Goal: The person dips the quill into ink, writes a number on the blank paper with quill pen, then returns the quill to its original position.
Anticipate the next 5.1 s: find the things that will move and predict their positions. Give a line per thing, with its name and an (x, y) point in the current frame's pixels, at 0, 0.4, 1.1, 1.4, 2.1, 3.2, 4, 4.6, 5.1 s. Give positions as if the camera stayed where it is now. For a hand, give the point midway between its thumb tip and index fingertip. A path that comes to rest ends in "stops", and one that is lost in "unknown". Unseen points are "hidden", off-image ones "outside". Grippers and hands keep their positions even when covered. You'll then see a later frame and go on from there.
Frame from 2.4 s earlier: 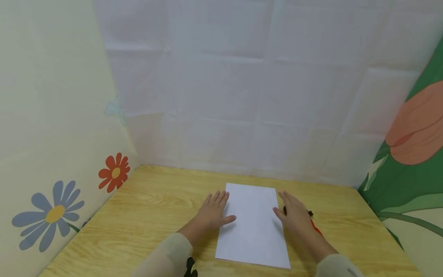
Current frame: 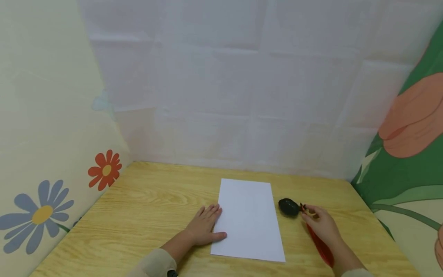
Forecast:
red feather quill pen: (316, 239) (315, 238) (314, 238) (314, 238) (311, 233) (304, 227) (301, 226) (299, 226) (292, 216)
right hand: (296, 210) (297, 211) (297, 213) (297, 213) (294, 207) (286, 198) (287, 195) (290, 197) (292, 199)

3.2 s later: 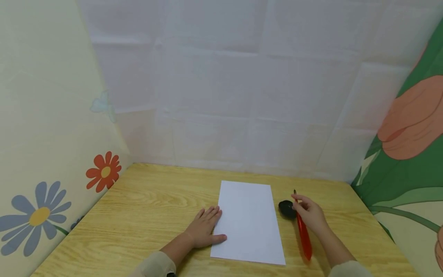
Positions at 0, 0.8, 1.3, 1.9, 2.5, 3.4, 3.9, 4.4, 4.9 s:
red feather quill pen: (302, 228) (297, 225) (295, 225) (290, 216) (308, 197) (322, 205) (323, 205) (321, 205) (317, 203)

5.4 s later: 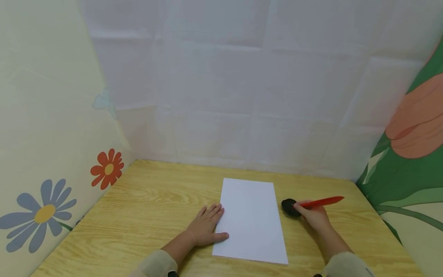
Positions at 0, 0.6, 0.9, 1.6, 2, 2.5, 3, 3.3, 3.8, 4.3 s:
red feather quill pen: (318, 203) (318, 202) (307, 199) (291, 194) (286, 191) (282, 190) (279, 190) stops
right hand: (288, 206) (283, 199) (275, 195) (261, 193) (257, 191) stops

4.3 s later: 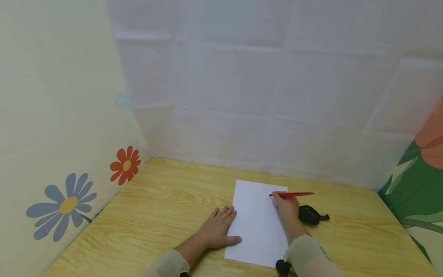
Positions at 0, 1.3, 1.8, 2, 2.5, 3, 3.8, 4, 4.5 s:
red feather quill pen: (292, 195) (289, 195) (288, 195) (288, 195) (286, 195) (285, 195) stops
right hand: (268, 194) (265, 195) (264, 195) (263, 195) (263, 194) (262, 194) (259, 195) stops

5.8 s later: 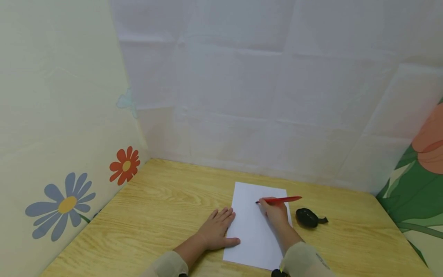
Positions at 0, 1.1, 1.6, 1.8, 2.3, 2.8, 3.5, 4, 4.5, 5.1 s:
red feather quill pen: (279, 200) (278, 202) (278, 203) (278, 203) (277, 204) (278, 205) (277, 207) stops
right hand: (253, 200) (252, 202) (252, 204) (252, 204) (250, 205) (250, 207) (249, 208) (249, 209) stops

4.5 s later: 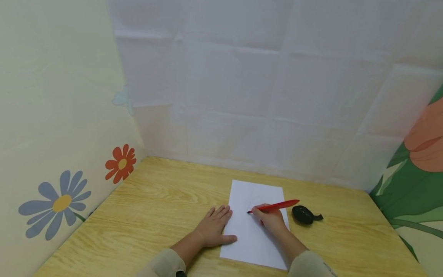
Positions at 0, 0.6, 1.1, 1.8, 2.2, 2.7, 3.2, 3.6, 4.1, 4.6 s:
red feather quill pen: (274, 206) (275, 208) (275, 210) (276, 212) (276, 212) (277, 215) (278, 216) (278, 218) (279, 220) (281, 221)
right hand: (246, 209) (246, 210) (246, 212) (246, 214) (246, 215) (247, 217) (247, 219) (247, 220) (248, 222) (249, 224)

